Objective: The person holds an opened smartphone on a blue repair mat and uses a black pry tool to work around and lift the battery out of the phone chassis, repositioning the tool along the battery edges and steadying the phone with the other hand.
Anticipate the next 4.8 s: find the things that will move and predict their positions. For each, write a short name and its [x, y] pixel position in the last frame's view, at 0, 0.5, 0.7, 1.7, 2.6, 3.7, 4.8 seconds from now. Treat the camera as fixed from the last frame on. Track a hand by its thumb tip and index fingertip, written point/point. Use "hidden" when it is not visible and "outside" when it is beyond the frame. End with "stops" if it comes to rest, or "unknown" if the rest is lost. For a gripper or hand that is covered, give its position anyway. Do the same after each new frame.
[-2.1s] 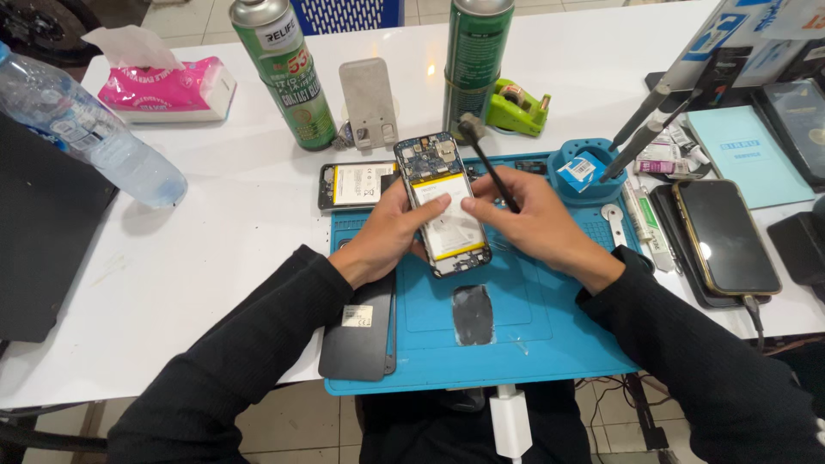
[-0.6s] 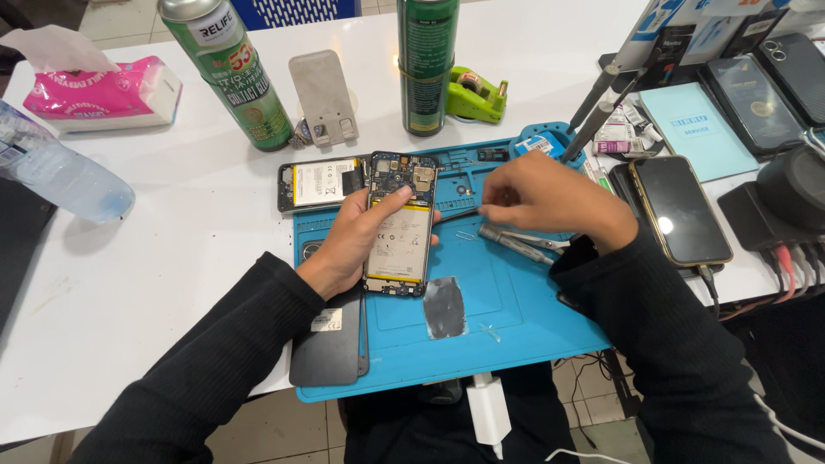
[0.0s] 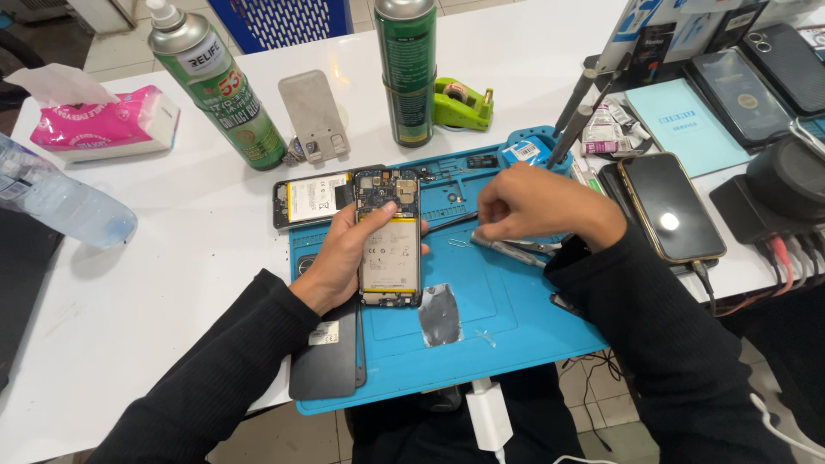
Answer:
opened smartphone chassis: [389, 238] [371, 214] [374, 210] [374, 213] [379, 215] [379, 216] [389, 223]
white battery with yellow edges: [389, 255] [379, 233] [381, 229] [381, 231] [386, 234] [386, 236] [395, 242]
thin dark metal pry tool: hidden hidden hidden hidden [611, 87] [602, 105] [498, 119]
left hand: [390, 206]/[405, 207] [300, 174]/[390, 179] [306, 173]/[391, 173] [319, 175]/[393, 178] [334, 182]/[402, 182] [335, 183]/[402, 181] [400, 196]/[407, 192]
right hand: [484, 239]/[493, 229] [465, 207]/[469, 200] [551, 107]/[546, 129] [600, 129]/[600, 128] [600, 100]/[595, 100] [589, 119]/[574, 127] [514, 147]/[512, 103]

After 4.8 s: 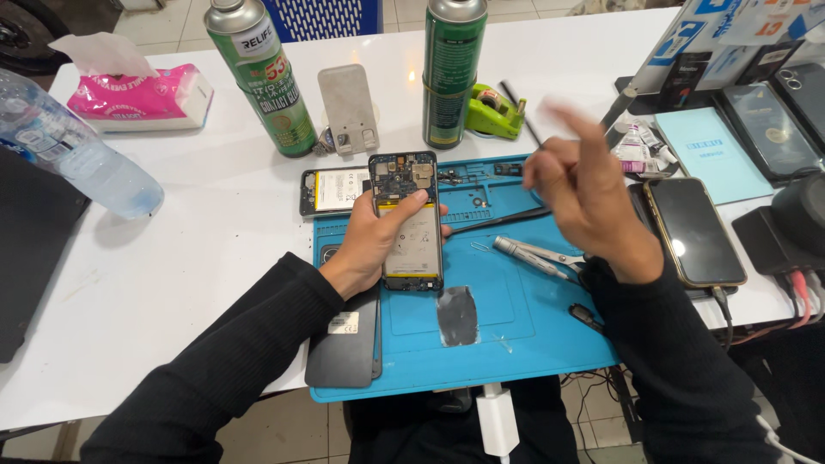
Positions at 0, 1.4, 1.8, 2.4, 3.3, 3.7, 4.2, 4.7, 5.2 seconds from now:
thin dark metal pry tool: [530, 129] [540, 162] [539, 163] [538, 161] [523, 166] [619, 146] [521, 159] [515, 163] [515, 164]
left hand: [422, 196]/[427, 193] [393, 192]/[446, 199] [393, 191]/[448, 198] [395, 193]/[446, 205] [428, 218]/[438, 204] stops
right hand: [543, 158]/[545, 115] [517, 172]/[503, 172] [515, 175]/[501, 177] [516, 172]/[497, 174] [499, 176]/[490, 180] [595, 147]/[561, 146] [498, 168]/[495, 160] [492, 171]/[501, 168] [494, 171]/[503, 170]

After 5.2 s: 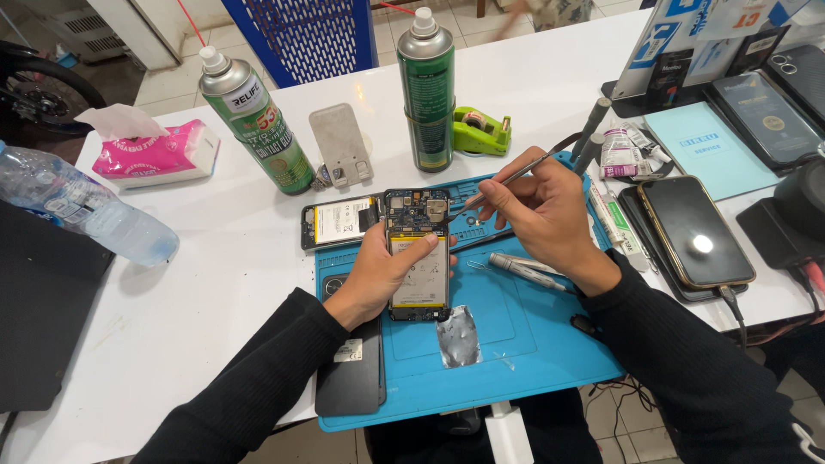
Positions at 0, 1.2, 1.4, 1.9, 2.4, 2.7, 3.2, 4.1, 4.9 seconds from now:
right hand: [488, 187]/[497, 185] [494, 172]/[497, 177] [494, 171]/[497, 177] [495, 172]/[495, 177] [493, 173]/[496, 178] [492, 169]/[496, 176] [491, 172]/[492, 179] [498, 176]/[501, 179] [487, 183]/[484, 187]

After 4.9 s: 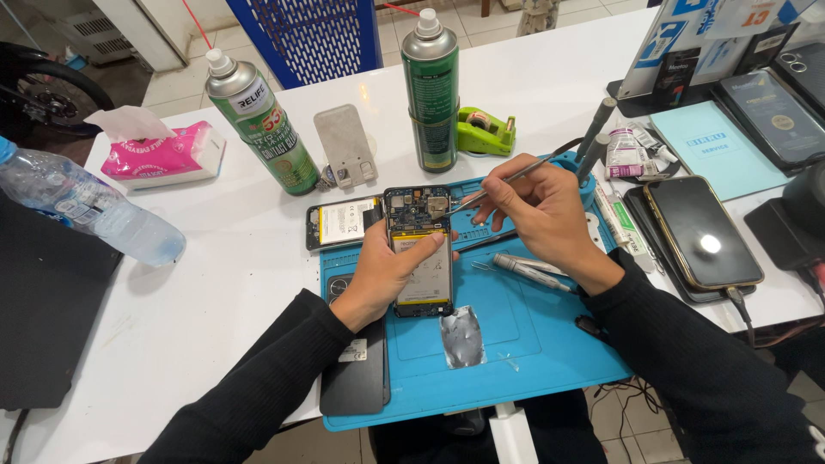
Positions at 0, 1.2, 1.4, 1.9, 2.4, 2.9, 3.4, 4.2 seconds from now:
left hand: [438, 238]/[443, 224] [441, 240]/[446, 229] [442, 240]/[447, 227] [440, 238]/[445, 226] [439, 238]/[446, 228] [446, 243]/[449, 233] [447, 242]/[449, 233] [421, 225]/[445, 224]
right hand: [492, 183]/[488, 187] [495, 171]/[491, 182] [496, 169]/[490, 184] [502, 168]/[494, 181] [490, 181]/[483, 191] [481, 186]/[475, 194] [481, 182]/[476, 193] [488, 172]/[482, 183]

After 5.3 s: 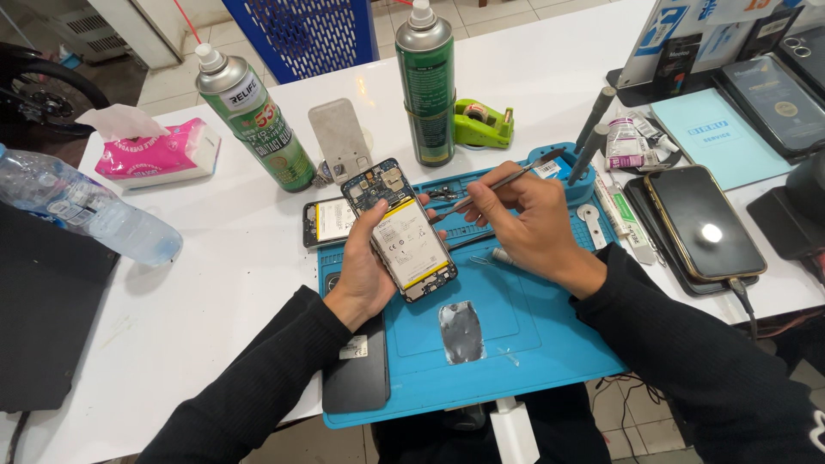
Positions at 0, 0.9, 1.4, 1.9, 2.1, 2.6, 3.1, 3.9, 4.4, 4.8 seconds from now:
white battery with yellow edges: [409, 244] [404, 245] [401, 241] [402, 243] [405, 248] [400, 247] [403, 251] [420, 260] [435, 245] [447, 234]
thin dark metal pry tool: [499, 184] [491, 210] [492, 193] [483, 220] [471, 237] [462, 237] [491, 185] [497, 197] [515, 186] [528, 174]
left hand: [379, 203]/[425, 198] [377, 201]/[418, 199] [371, 201]/[413, 197] [373, 198]/[412, 197] [377, 204]/[414, 200] [371, 201]/[404, 198] [378, 202]/[414, 202] [392, 209]/[429, 214] [377, 204]/[435, 206] [374, 200]/[436, 205]
right hand: [473, 190]/[471, 196] [457, 217]/[460, 212] [465, 195]/[462, 199] [448, 224]/[446, 218] [439, 235]/[446, 228] [446, 236]/[444, 227] [477, 180]/[461, 202] [443, 241]/[462, 225] [455, 222]/[481, 210] [471, 207]/[494, 198]

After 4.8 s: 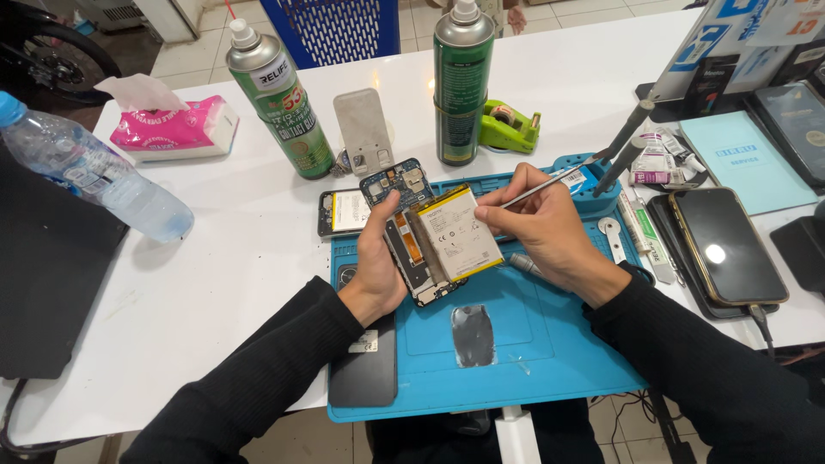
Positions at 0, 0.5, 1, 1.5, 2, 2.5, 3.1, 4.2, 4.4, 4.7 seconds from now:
opened smartphone chassis: [412, 232] [412, 231] [333, 174] [317, 167] [358, 188] [405, 222] [413, 234] [433, 248] stops
white battery with yellow edges: [459, 235] [481, 222] [509, 192] [421, 203] [387, 216] stops
thin dark metal pry tool: [548, 182] [577, 169] [594, 144] [445, 149] [443, 165] [513, 154] [487, 192] [480, 199] [484, 194] [479, 202]
left hand: [389, 194]/[450, 205] [408, 195]/[435, 200] [329, 147]/[352, 135] [303, 134]/[334, 125] [353, 165]/[381, 153] [396, 216]/[436, 193] [391, 229]/[446, 203] [421, 250]/[441, 204] stops
right hand: [487, 210]/[511, 203] [507, 191]/[529, 186] [531, 159]/[553, 155] [411, 169]/[423, 166] [414, 167]/[425, 163] [488, 151]/[479, 170] [459, 216]/[457, 221] [454, 226]/[449, 226] [455, 222]/[452, 223] [451, 230]/[448, 228]

